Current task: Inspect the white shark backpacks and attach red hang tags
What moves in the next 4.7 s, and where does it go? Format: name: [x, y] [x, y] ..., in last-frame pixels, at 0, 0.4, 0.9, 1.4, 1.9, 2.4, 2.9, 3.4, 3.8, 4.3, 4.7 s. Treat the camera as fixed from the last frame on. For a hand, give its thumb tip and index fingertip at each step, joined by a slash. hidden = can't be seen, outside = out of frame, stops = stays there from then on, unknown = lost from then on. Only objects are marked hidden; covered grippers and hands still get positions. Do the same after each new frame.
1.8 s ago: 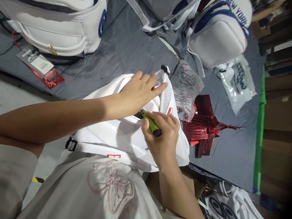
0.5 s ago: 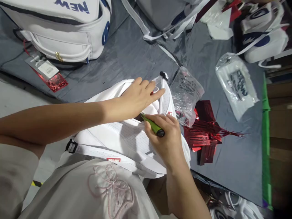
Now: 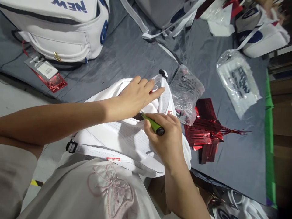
white shark backpack: [131, 134] [131, 133] [136, 135] [138, 135] [137, 136] [136, 137] [136, 137] [137, 137] [136, 136] [128, 133] [126, 134]
green-handled tool: [153, 124] [150, 123] [143, 126] [143, 125] [137, 121] [136, 121] [136, 121] [138, 121] [136, 120] [131, 117] [205, 123]
left hand: [141, 104]/[162, 88] [138, 106]/[163, 88] [119, 107]/[150, 81] [117, 102]/[143, 79] [118, 100]/[139, 77] [118, 98]/[139, 77] [118, 99]/[138, 78] [118, 98]/[139, 78] [118, 98]/[138, 78] stops
right hand: [144, 120]/[141, 117] [144, 120]/[141, 117] [136, 122]/[132, 116] [136, 122]/[133, 115] [131, 118]/[128, 113] [130, 119]/[126, 112] [130, 118]/[127, 112] [131, 118]/[128, 112] [131, 118]/[127, 112] [127, 118]/[123, 111] [201, 124]/[196, 117]

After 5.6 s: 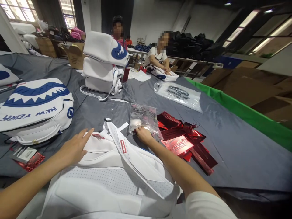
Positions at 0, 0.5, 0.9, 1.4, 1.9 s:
white shark backpack: [112, 173] [112, 169] [115, 176] [115, 176] [106, 176]
green-handled tool: hidden hidden [125, 177] [115, 159] [98, 151]
small black label: hidden [137, 132] [108, 161] [95, 153] [93, 153]
left hand: [83, 148]/[92, 130] [82, 148]/[92, 129] [104, 152]/[106, 141] [85, 163]/[85, 156] [79, 167]/[71, 148]
right hand: [138, 133]/[136, 131] [143, 132]/[139, 132] [120, 160]/[112, 156] [106, 154]/[102, 156] [103, 153]/[98, 155]

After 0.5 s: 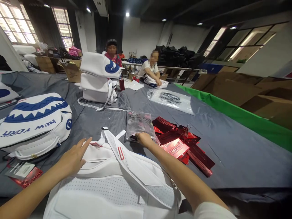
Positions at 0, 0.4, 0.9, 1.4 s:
white shark backpack: [112, 179] [115, 187] [115, 187] [106, 188]
green-handled tool: hidden [121, 179] [112, 164] [97, 160]
small black label: [134, 138] [106, 166] [93, 159] [91, 162]
left hand: [81, 158]/[90, 139] [102, 158]/[103, 148] [84, 170]/[85, 163] [78, 178]/[70, 158]
right hand: [139, 138]/[136, 138] [116, 163]/[109, 160] [103, 160]/[100, 162] [101, 161]/[97, 164]

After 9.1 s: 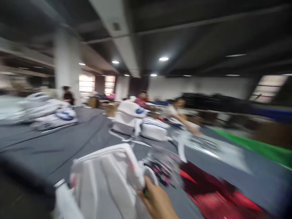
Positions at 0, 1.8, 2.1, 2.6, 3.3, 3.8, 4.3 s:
white shark backpack: hidden [113, 166] [119, 166] [118, 171] [123, 176] [125, 170] [123, 169]
green-handled tool: hidden [145, 158] [155, 181] [152, 180] [168, 188] [161, 183] [154, 176]
left hand: [120, 215]/[122, 204] [130, 174]/[129, 171] [140, 182]/[137, 178] [138, 181]/[136, 176] [140, 180]/[140, 178] [141, 178]/[139, 178] [138, 176]/[139, 180]

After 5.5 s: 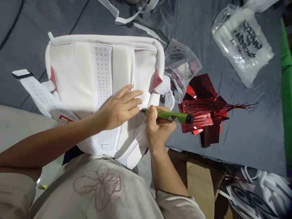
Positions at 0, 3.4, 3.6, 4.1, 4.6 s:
white shark backpack: [104, 97] [94, 168] [84, 159] [71, 165] [86, 144]
green-handled tool: [168, 116] hidden [123, 195] [109, 176] [80, 163]
left hand: [134, 110]/[135, 113] [110, 160]/[114, 150] [78, 131]/[74, 126] [73, 144]/[69, 144] [74, 103]/[77, 53]

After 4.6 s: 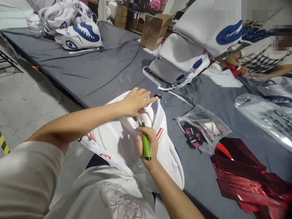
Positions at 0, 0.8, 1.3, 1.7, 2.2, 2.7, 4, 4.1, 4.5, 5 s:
white shark backpack: [135, 143] [135, 139] [135, 135] [135, 136] [134, 134] [133, 135] [133, 133] [133, 133] [136, 143] [139, 139]
green-handled tool: [146, 143] [152, 129] [152, 127] [150, 125] [146, 124] [145, 124] [139, 124] [139, 123] [138, 122] [140, 119]
left hand: [139, 116]/[156, 99] [141, 115]/[155, 98] [141, 113]/[152, 98] [141, 113]/[152, 98] [138, 109]/[151, 98] [137, 109]/[149, 98] [129, 110]/[145, 92] [129, 107]/[144, 92] [128, 106]/[140, 93] [127, 106]/[141, 93]
right hand: [139, 135]/[139, 129] [145, 129]/[144, 122] [147, 125]/[146, 124] [145, 124]/[144, 121] [141, 121]/[140, 119] [139, 121]/[140, 120] [133, 119]/[133, 120] [133, 119]/[133, 120] [135, 119]/[135, 116] [136, 116]/[135, 114]

